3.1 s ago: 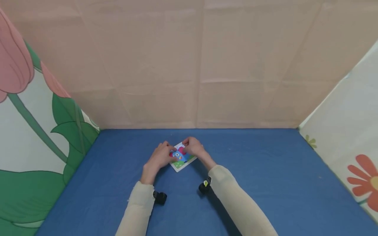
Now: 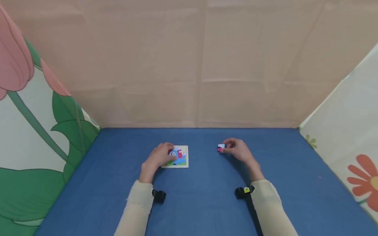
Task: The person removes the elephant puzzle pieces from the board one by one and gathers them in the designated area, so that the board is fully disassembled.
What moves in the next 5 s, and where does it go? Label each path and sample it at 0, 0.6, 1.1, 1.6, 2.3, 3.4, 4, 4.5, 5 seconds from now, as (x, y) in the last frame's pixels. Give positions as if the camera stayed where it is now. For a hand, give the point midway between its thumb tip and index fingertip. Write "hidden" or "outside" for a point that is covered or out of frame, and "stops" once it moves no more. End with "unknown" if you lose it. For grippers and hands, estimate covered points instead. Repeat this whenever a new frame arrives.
right hand: (230, 147) (232, 148) (230, 150) (229, 149) (226, 146) (203, 144) (195, 148) (189, 149) (188, 150)

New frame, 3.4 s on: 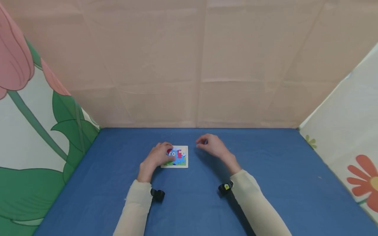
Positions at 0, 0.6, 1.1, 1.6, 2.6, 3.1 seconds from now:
right hand: (203, 144) (195, 148) (189, 149) stops

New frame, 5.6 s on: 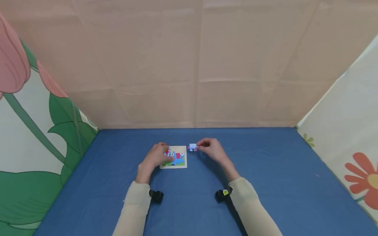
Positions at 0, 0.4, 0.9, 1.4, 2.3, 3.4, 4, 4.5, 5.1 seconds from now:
pale blue puzzle piece with pink tabs: (193, 147) (198, 147) (204, 147) (207, 148) stops
right hand: (205, 146) (210, 145) (215, 146) (218, 146) (219, 146) (214, 147) (210, 148) (205, 149) (196, 147)

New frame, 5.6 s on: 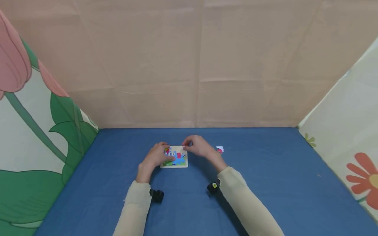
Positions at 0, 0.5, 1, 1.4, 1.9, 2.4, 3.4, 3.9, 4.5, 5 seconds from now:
yellow and pink corner puzzle piece: (168, 151) (168, 151) (168, 151) (168, 150) (168, 150) (168, 150) (173, 148) (179, 148) (187, 147) (192, 148)
right hand: (190, 147) (184, 149) (179, 151) (177, 152) (178, 153) (178, 153) (183, 150) (189, 149) (197, 148) (202, 149)

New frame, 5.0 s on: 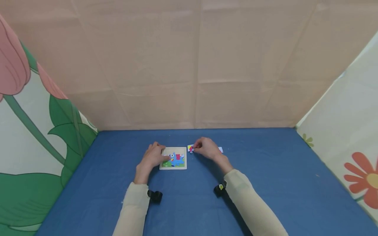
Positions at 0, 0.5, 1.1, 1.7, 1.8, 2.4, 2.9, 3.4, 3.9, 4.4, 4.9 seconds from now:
pink and blue puzzle piece: (180, 157) (180, 157) (180, 157) (180, 157) (180, 157) (180, 157) (180, 157) (180, 156) (183, 154) (189, 154) (200, 154)
right hand: (201, 150) (202, 151) (201, 150) (191, 155) (190, 156) (188, 159) (188, 158) (190, 155) (193, 152) (198, 153) (209, 152)

